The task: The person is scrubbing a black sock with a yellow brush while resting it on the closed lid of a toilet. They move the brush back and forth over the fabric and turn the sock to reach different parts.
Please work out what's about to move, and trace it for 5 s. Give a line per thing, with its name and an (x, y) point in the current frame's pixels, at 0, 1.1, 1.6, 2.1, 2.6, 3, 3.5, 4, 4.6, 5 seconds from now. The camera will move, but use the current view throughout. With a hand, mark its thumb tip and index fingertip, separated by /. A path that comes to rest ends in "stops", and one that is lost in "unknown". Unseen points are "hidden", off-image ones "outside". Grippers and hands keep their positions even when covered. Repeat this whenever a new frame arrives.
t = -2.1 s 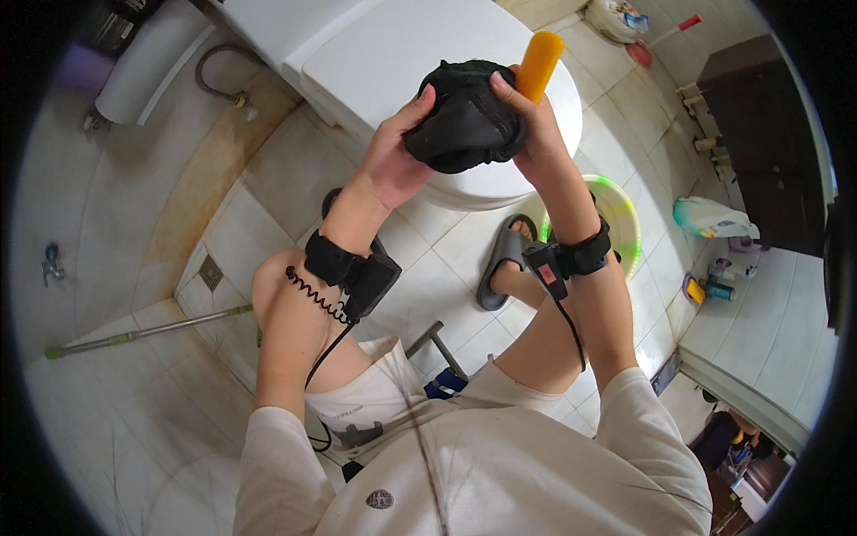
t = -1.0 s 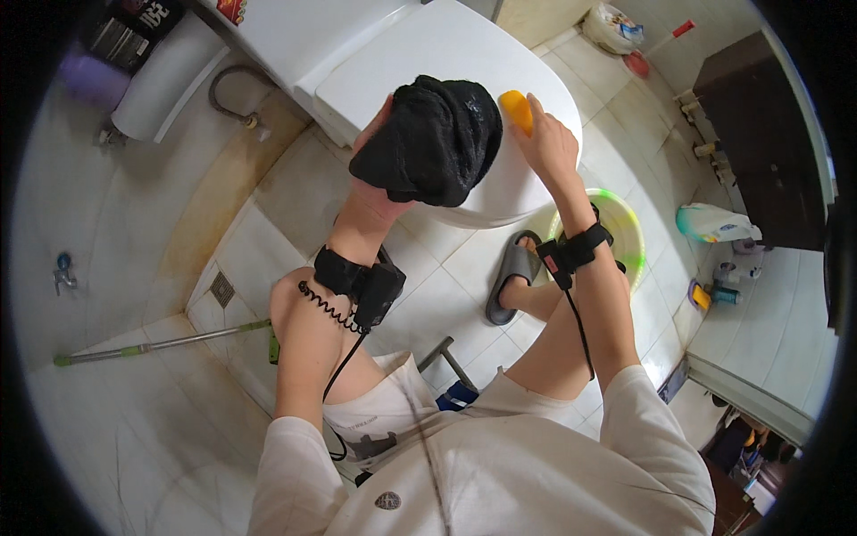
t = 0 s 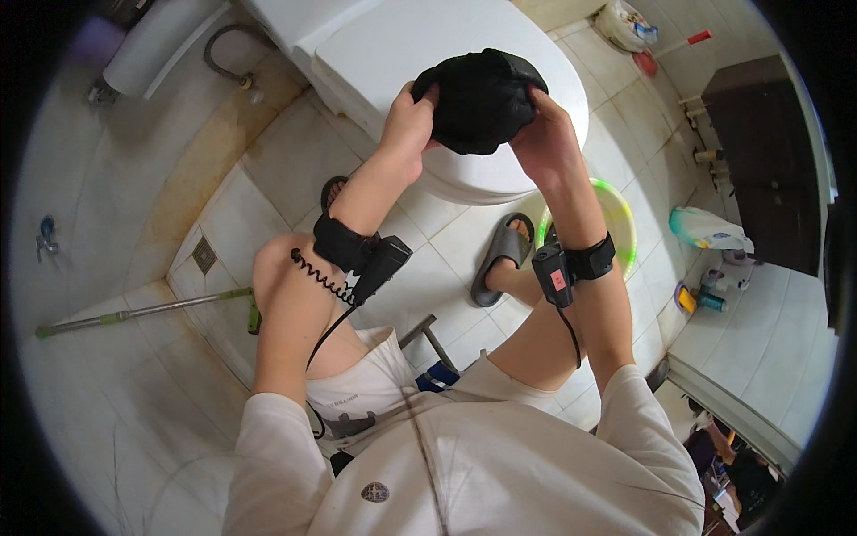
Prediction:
black sock with striped cuff: (478, 100) (448, 92) (453, 111) (433, 79) (455, 97) (464, 137) (469, 116) (472, 107) (489, 110) (475, 109)
yellow bar-shaped brush: hidden (529, 91) (445, 102) (496, 98) (534, 84) (517, 98) (548, 123) stops
left hand: (442, 86)/(441, 84) (438, 92)/(414, 80) (416, 96)/(416, 90) (387, 81)/(403, 76) (424, 94)/(458, 96) (459, 88)/(461, 99) (470, 101)/(445, 94) (454, 103)/(442, 84) (450, 105)/(450, 89) (435, 91)/(454, 89)
right hand: (533, 86)/(511, 73) (531, 106)/(545, 79) (446, 123)/(453, 83) (484, 116)/(502, 66) (518, 88)/(535, 63) (529, 96)/(539, 80) (498, 113)/(497, 104) (490, 101)/(483, 96) (535, 86)/(507, 86) (512, 78)/(493, 84)

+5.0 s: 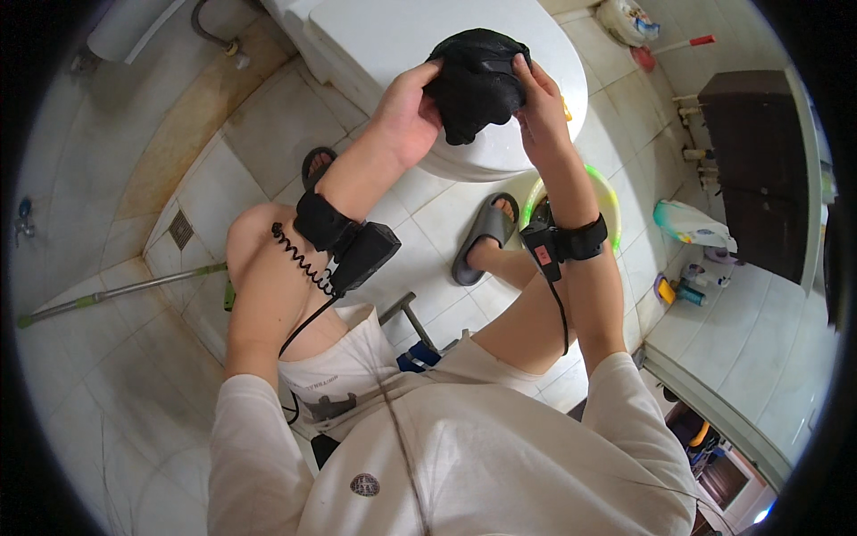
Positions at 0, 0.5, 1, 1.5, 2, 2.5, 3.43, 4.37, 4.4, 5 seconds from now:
black sock with striped cuff: (477, 83) (475, 80) (485, 62) (479, 72) (495, 95) (455, 64) (468, 74) (458, 65) (459, 66) (438, 73)
yellow bar-shaped brush: (566, 113) (566, 113) (566, 113) (566, 113) (566, 113) (566, 113) (566, 113) (566, 113) (566, 113) (526, 88)
left hand: (437, 62)/(457, 61) (471, 86)/(470, 68) (484, 88)/(444, 47) (453, 86)/(463, 67) (493, 128)/(505, 107) (456, 60)/(461, 55) (467, 63)/(472, 65) (413, 49)/(400, 65) (413, 56)/(394, 73) (389, 59)/(365, 75)
right hand: (518, 56)/(497, 60) (513, 54)/(495, 59) (500, 74)/(501, 62) (515, 59)/(491, 56) (503, 55)/(489, 60) (480, 86)/(490, 78) (521, 68)/(517, 84) (553, 64)/(544, 71) (552, 65)/(546, 70) (520, 127)/(534, 80)

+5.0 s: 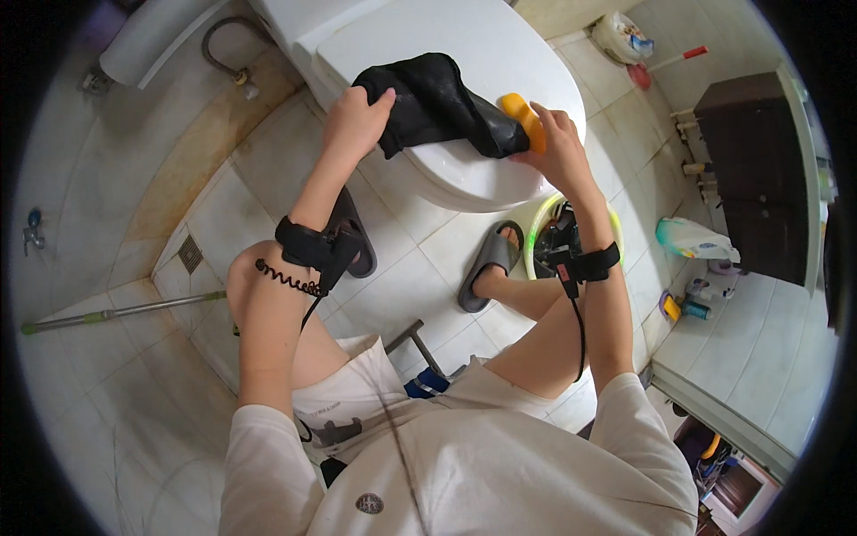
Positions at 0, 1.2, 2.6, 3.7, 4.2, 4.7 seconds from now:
black sock with striped cuff: (439, 105) (467, 111) (433, 84) (509, 116) (515, 169) (461, 205)
yellow bar-shaped brush: (524, 121) (522, 85) (523, 90) (534, 113) stops
left hand: (392, 92)/(369, 108) (422, 64)/(442, 67) (399, 45)/(407, 49) (488, 99)/(488, 132) (504, 168)/(496, 202) (440, 165)/(442, 178)
right hand: (521, 155)/(533, 108) (507, 109)/(522, 78) (531, 105)/(546, 81) (501, 87)/(493, 109) (527, 133)/(509, 139) (458, 171)/(468, 169)

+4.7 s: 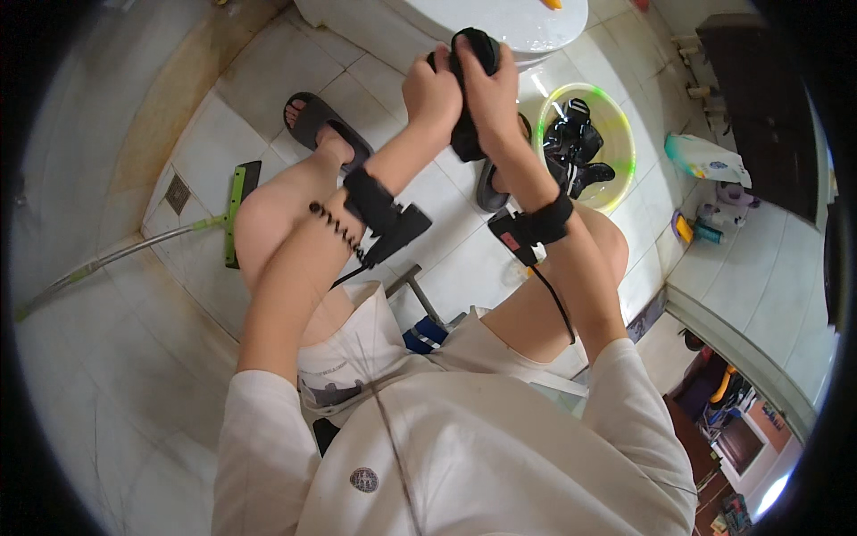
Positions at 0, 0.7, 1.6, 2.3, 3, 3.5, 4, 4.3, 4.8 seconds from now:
black sock with striped cuff: (469, 87) (431, 113) (410, 111) (403, 99) (421, 77) (420, 86) (395, 104) (416, 99) (425, 96)
left hand: (443, 47)/(444, 66) (395, 56)/(420, 81) (373, 85)/(401, 118) (379, 106)/(379, 77) (422, 71)/(430, 92) (396, 72)/(416, 96) (377, 75)/(402, 94) (388, 86)/(409, 104) (414, 74)/(432, 101)
right hand: (464, 45)/(474, 49) (418, 62)/(423, 65) (394, 60)/(399, 71) (402, 57)/(409, 58) (440, 44)/(436, 58) (419, 49)/(418, 75) (403, 75)/(400, 108) (411, 64)/(408, 95) (463, 47)/(452, 67)

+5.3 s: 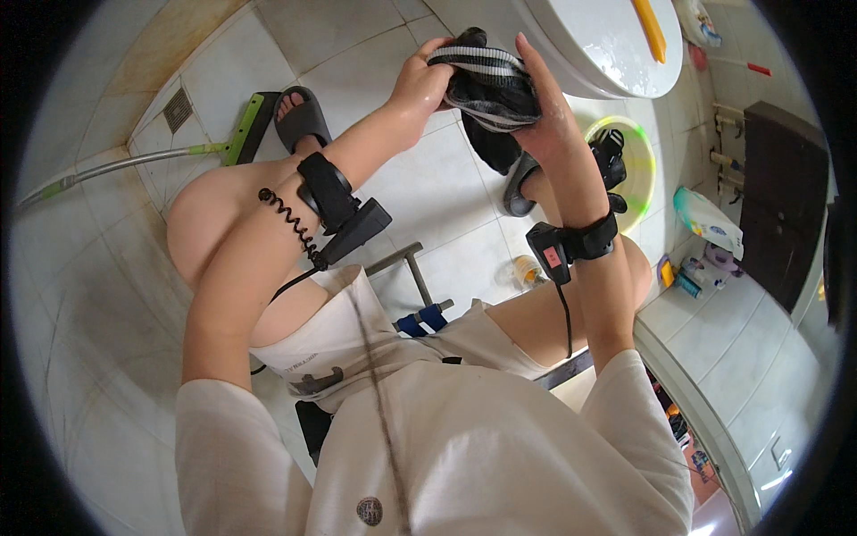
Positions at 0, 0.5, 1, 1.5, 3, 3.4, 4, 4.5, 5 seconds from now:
black sock with striped cuff: (487, 94) (493, 78) (481, 57) (489, 64) (489, 82) (487, 81) (501, 73) (507, 81) (467, 80)
left hand: (449, 62)/(458, 55) (470, 58)/(481, 74) (463, 43)/(445, 54) (467, 49)/(463, 75) (468, 70)/(476, 49) (468, 72)/(479, 58) (467, 60)/(472, 27) (506, 81)/(505, 84) (482, 38)/(463, 56)
right hand: (525, 47)/(493, 51) (505, 65)/(498, 59) (481, 57)/(476, 62) (490, 56)/(483, 68) (496, 67)/(497, 60) (506, 75)/(505, 62) (526, 61)/(511, 48) (528, 55)/(526, 42) (477, 44)/(471, 66)

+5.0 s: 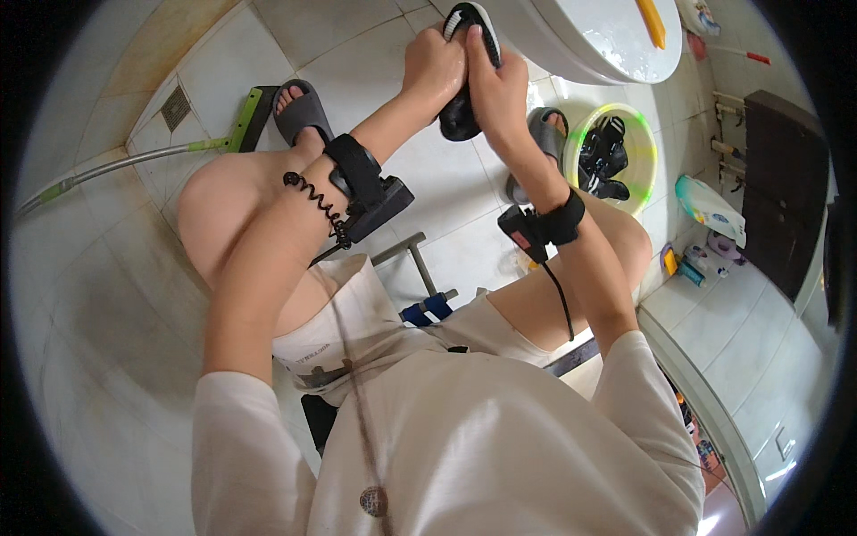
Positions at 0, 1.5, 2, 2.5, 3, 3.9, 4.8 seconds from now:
black sock with striped cuff: (466, 70) (500, 46) (502, 59) (502, 56) (506, 48) (506, 48) (480, 40)
left hand: (480, 27)/(461, 45) (508, 44)/(468, 20) (515, 51)/(481, 49) (532, 73)/(490, 44) (498, 25)/(468, 20) outside/(496, 12) (466, 3)/(460, 20)
right hand: (475, 33)/(469, 55) (517, 54)/(515, 43) (509, 36)/(492, 47) (529, 30)/(505, 24) (520, 10)/(511, 15) outside (497, 23)/(483, 48)

